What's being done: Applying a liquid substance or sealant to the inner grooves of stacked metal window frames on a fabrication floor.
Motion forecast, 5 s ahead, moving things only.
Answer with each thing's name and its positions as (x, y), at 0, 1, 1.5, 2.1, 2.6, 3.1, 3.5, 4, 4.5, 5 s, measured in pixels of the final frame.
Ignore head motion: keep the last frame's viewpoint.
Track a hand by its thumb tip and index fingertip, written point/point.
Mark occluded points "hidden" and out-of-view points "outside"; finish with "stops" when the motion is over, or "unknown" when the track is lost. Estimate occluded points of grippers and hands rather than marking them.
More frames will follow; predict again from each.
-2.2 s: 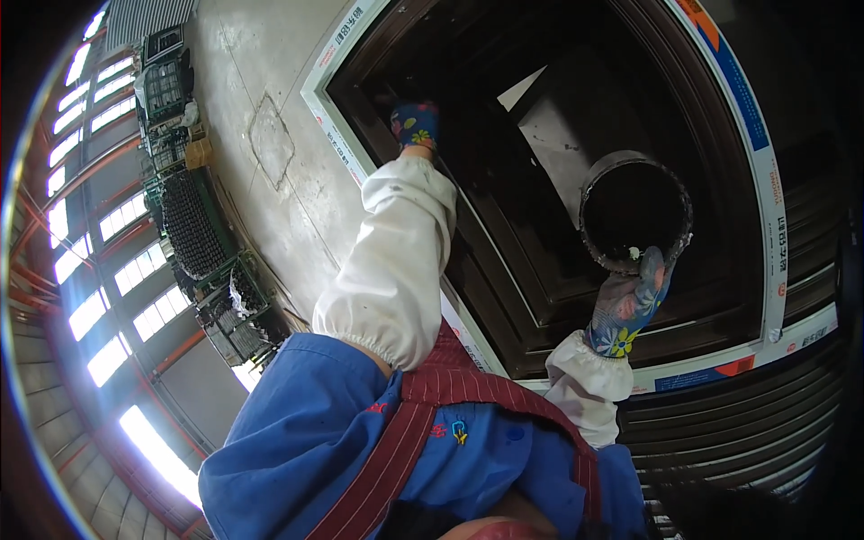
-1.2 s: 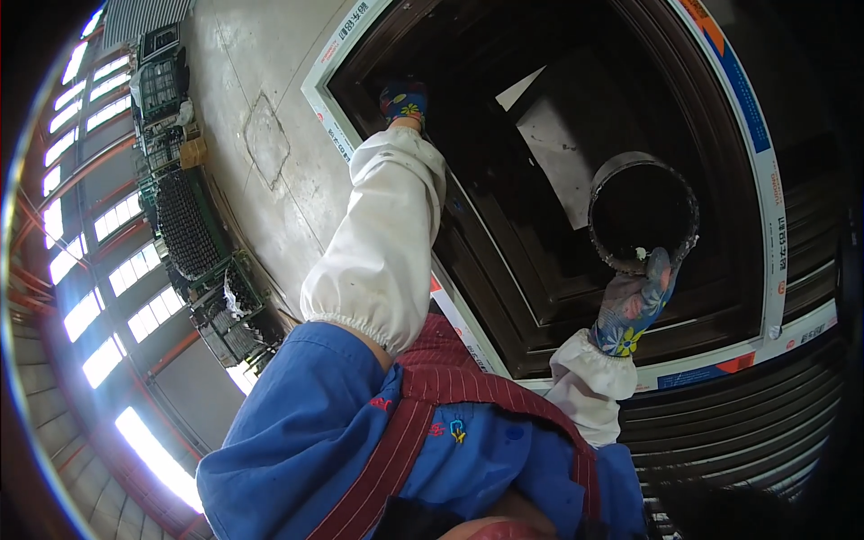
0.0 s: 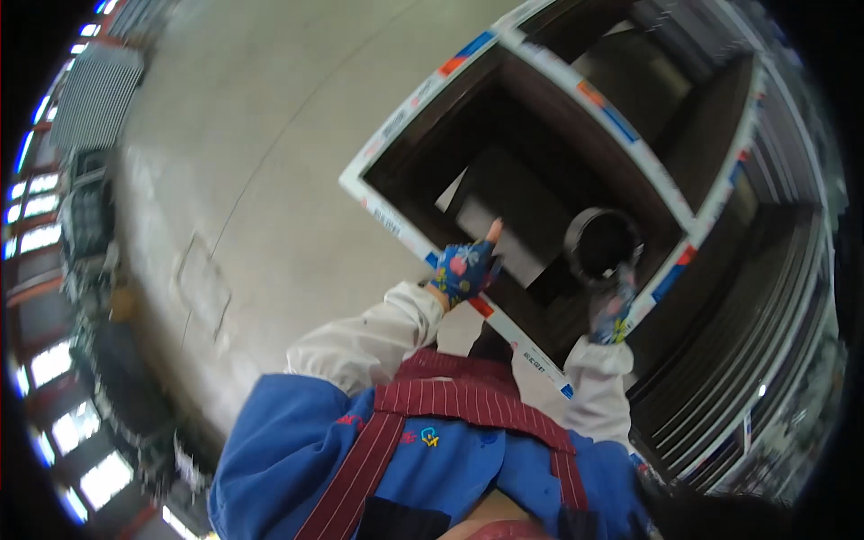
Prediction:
small round cup of black sealant: (602, 246) (518, 324) (337, 198) (312, 85) outside outside outside (553, 34) (524, 89) (582, 167)
left hand: (498, 261)/(496, 222) (269, 253)/(253, 247) (222, 222)/(216, 214) (233, 81)/(255, 59) (323, 13)/(343, 6) outside outside outside (625, 45)/(643, 68) (659, 147)/(680, 175)
right hand: (618, 291)/(626, 264) (525, 355)/(541, 329) (344, 229)/(359, 209) (313, 99)/(336, 92) (346, 8)/(382, 7) outside outside/(518, 14) (537, 29)/(549, 63) (505, 74)/(507, 102) (572, 143)/(564, 169)

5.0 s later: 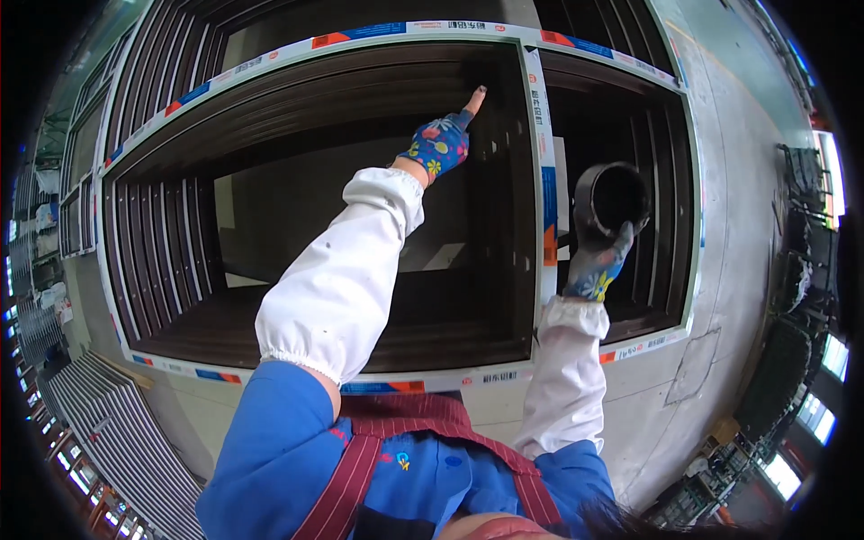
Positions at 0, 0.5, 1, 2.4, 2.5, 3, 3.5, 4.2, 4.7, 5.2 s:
small round cup of black sealant: (612, 201) (606, 131) (611, 135) (611, 134) (611, 134) (610, 134) (609, 122) (612, 129) (608, 124) (615, 126)
left hand: (459, 135)/(479, 91) (488, 104)/(510, 59) (487, 84)/(508, 50) (488, 107)/(499, 84) (486, 107)/(484, 107) (499, 115)/(497, 112) (587, 151)/(573, 145) unknown
right hand: (616, 229)/(621, 214) (613, 152)/(619, 142) (624, 155)/(623, 146) (618, 163)/(623, 154) (618, 162)/(624, 154) (618, 165)/(624, 156) (614, 160)/(612, 150) (615, 158)/(627, 152) (601, 154)/(623, 148) (601, 163)/(630, 150)

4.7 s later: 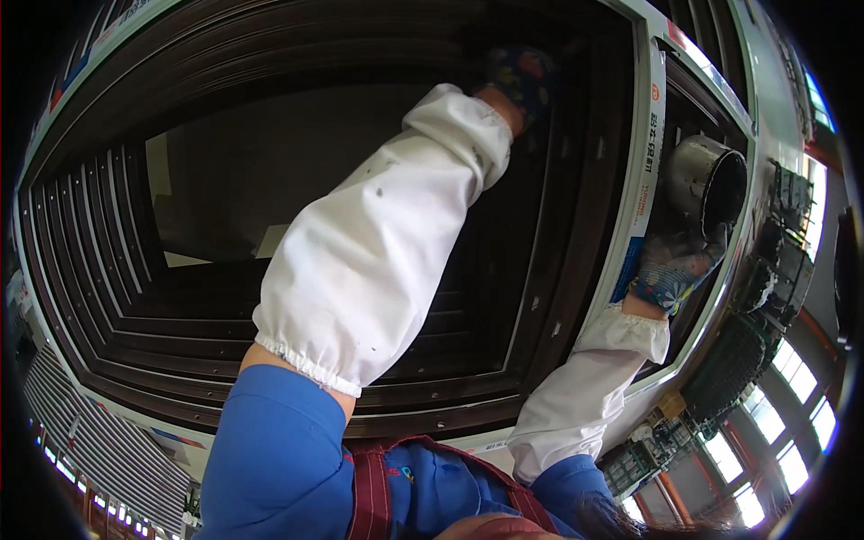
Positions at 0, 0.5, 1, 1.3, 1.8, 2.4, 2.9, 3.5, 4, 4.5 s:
left hand: (526, 84)/(556, 55) (568, 84)/(567, 75) (540, 80)/(544, 66) (553, 103)/(571, 60) (564, 90)/(556, 89) (551, 96)/(556, 86) (559, 153)/(555, 146) (698, 245)/(694, 228) (581, 71)/(614, 46) (543, 65)/(576, 26)
right hand: (689, 223)/(707, 217) (683, 230)/(713, 221) (693, 229)/(710, 222) (706, 239)/(712, 225) (700, 231)/(710, 217) (686, 234)/(710, 227) (706, 235)/(706, 219) (678, 230)/(704, 222) (708, 232)/(709, 217) (706, 227)/(704, 206)

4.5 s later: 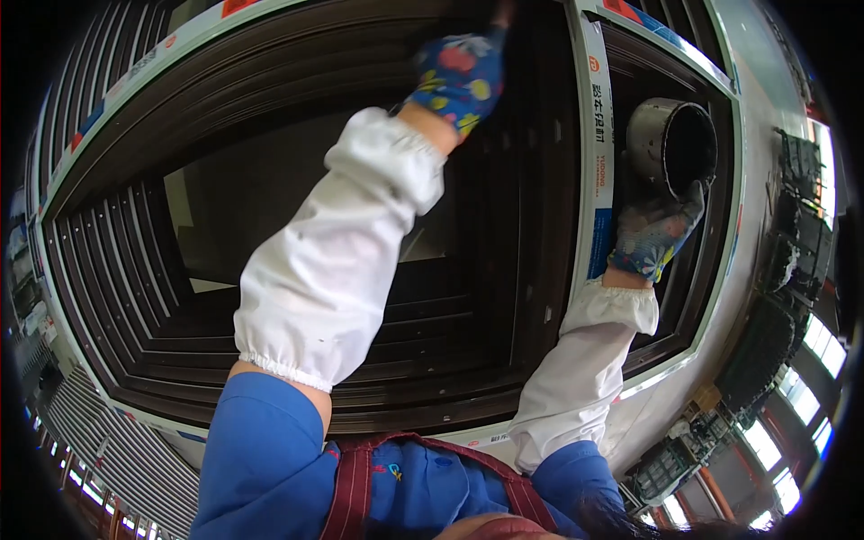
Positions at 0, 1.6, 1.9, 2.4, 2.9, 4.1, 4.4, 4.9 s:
small round cup of black sealant: (671, 147) (644, 347) (636, 350) (637, 347) (636, 351) stops
left hand: (485, 63)/(507, 18) (473, 377)/(479, 374) (492, 377)/(487, 371) (471, 388)/(499, 396) (492, 381)/(523, 382) (488, 385)/(520, 390) (498, 383)/(525, 378) (485, 383)/(496, 382)
right hand: (686, 188)/(683, 168) (658, 367)/(668, 342) (658, 371)/(667, 345) (643, 355)/(660, 345) (662, 362)/(666, 339) (661, 363)/(667, 343) (656, 357)/(666, 343) (635, 348)/(652, 344)

